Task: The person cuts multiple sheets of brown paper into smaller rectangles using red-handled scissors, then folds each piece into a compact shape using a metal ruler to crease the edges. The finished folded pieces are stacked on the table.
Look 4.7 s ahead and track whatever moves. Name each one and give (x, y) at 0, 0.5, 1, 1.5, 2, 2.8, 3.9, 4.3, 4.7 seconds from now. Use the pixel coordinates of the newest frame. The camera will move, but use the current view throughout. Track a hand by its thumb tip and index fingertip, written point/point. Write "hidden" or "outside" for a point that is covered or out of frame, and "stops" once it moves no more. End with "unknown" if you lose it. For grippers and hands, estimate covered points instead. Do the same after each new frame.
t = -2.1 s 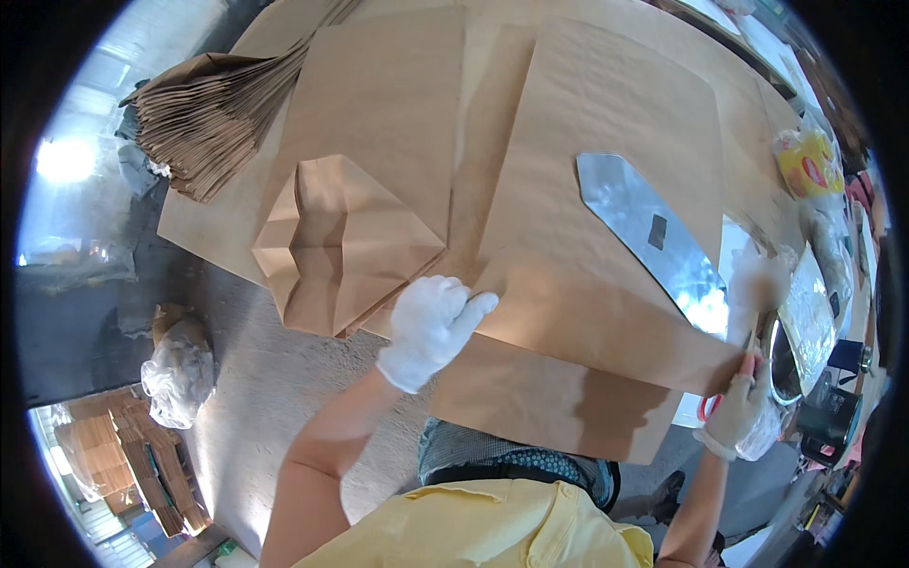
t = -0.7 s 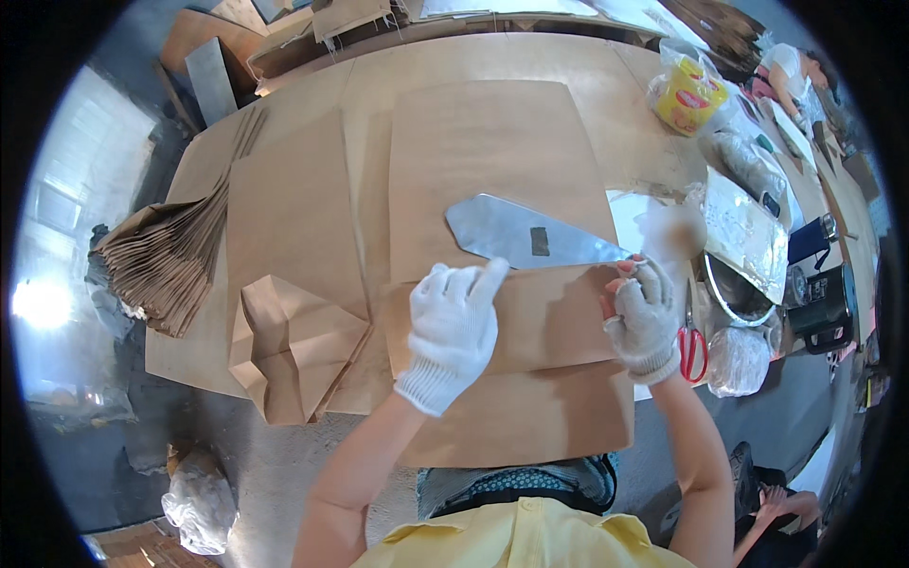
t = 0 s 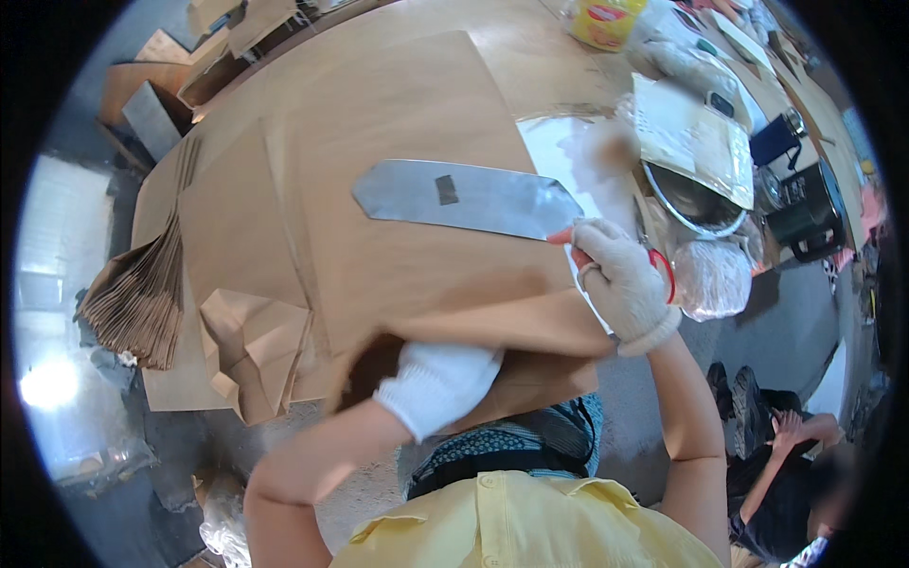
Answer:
pointed metal template plate: (466, 197) (466, 197) (466, 197) (466, 197) (466, 197) (466, 197) (465, 328) (453, 332) (451, 337)
brown paper bag: (426, 234) (434, 237) (420, 246) (423, 234) (412, 248) (419, 221) (420, 234) (421, 240) (424, 248)
left hand: (492, 360)/(487, 353) (535, 359)/(532, 353) (481, 266)/(452, 275) (480, 262)/(457, 269) (354, 321)/(359, 286) (444, 277)/(413, 229) (376, 379)/(370, 363) (411, 396)/(409, 379) (420, 391)/(413, 376)
right hand: (577, 274)/(568, 262) (557, 334)/(551, 291) (527, 350)/(535, 293) (507, 389)/(491, 345) (487, 306)/(476, 243) (483, 379)/(462, 366) (584, 291)/(579, 271) (555, 275)/(543, 256) (569, 352)/(552, 316)

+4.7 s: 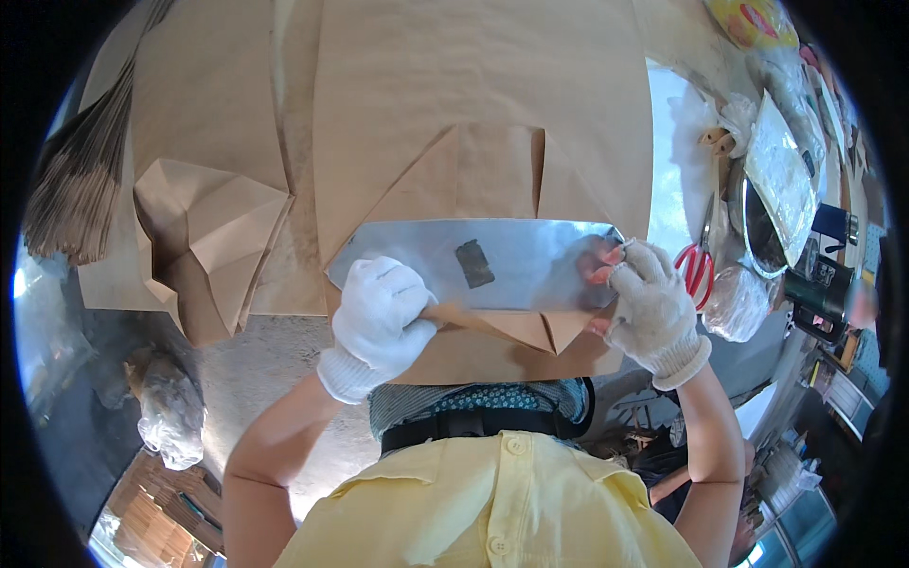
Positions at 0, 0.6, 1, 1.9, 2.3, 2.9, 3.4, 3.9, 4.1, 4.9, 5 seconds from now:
pointed metal template plate: (480, 264) (513, 226) (348, 262) (368, 250) (462, 232) (522, 94) stops
brown paper bag: (483, 142) (481, 119) (480, 106) (481, 48) (465, 80) (216, 119) (201, 123) stops
brown paper bag: hidden hidden hidden hidden hidden (471, 110) (488, 123) (496, 89) (500, 88) (479, 67) (481, 61)
left hand: (426, 324)/(424, 307) (443, 242)/(442, 192) (440, 281)/(465, 263) (351, 248)/(331, 199) (308, 233)/(336, 224) (120, 251)/(135, 261) (265, 275)/(274, 256) (357, 204)/(335, 244) (357, 183)/(337, 195) (426, 181)/(415, 161) (433, 175)/(434, 145)
right hand: (602, 319)/(605, 280) (587, 282)/(598, 192) (578, 280)/(573, 234) (551, 233)/(553, 209) (580, 263)/(603, 200) (682, 208)/(693, 165) (641, 364)/(640, 344) (670, 202)/(662, 191) (656, 199)/(655, 187) (589, 188)/(600, 159) (622, 193)/(635, 168)

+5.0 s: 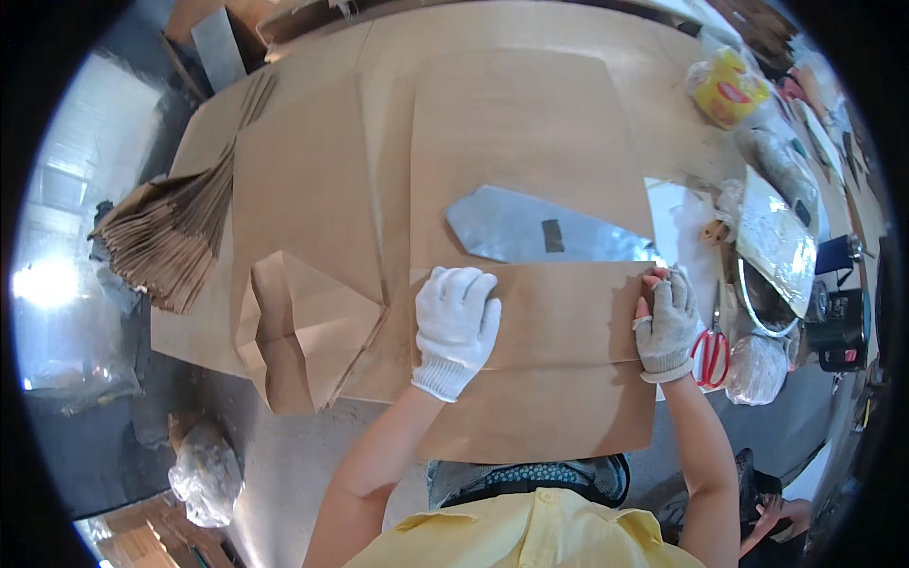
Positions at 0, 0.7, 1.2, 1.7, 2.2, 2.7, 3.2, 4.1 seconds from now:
brown paper bag: (525, 206) (527, 253) (526, 252) (512, 269) (528, 273) (522, 267) stops
left hand: (495, 302)/(496, 280) (545, 464)/(528, 455) (594, 379)/(595, 348) (576, 316)/(547, 312) (584, 303)/(571, 280) (457, 344)/(457, 297) (478, 351)/(456, 296) (465, 346)/(455, 295)
right hand: (638, 303)/(645, 280) (620, 372)/(619, 352) (654, 377)/(653, 354) (602, 395)/(614, 356) (581, 378)/(605, 323) (548, 360)/(534, 317) (546, 469)/(519, 457) (492, 374)/(487, 345)

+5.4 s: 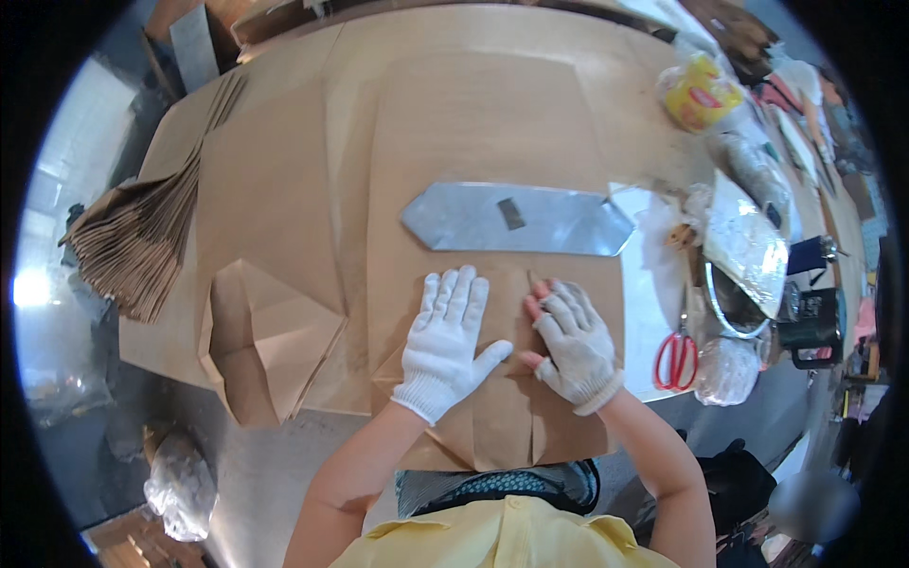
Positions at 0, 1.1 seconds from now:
pointed metal template plate: (516, 219) (503, 369)
left hand: (500, 347)/(476, 281) (406, 401)/(407, 384)
right hand: (533, 349)/(535, 297) (612, 352)/(622, 335)

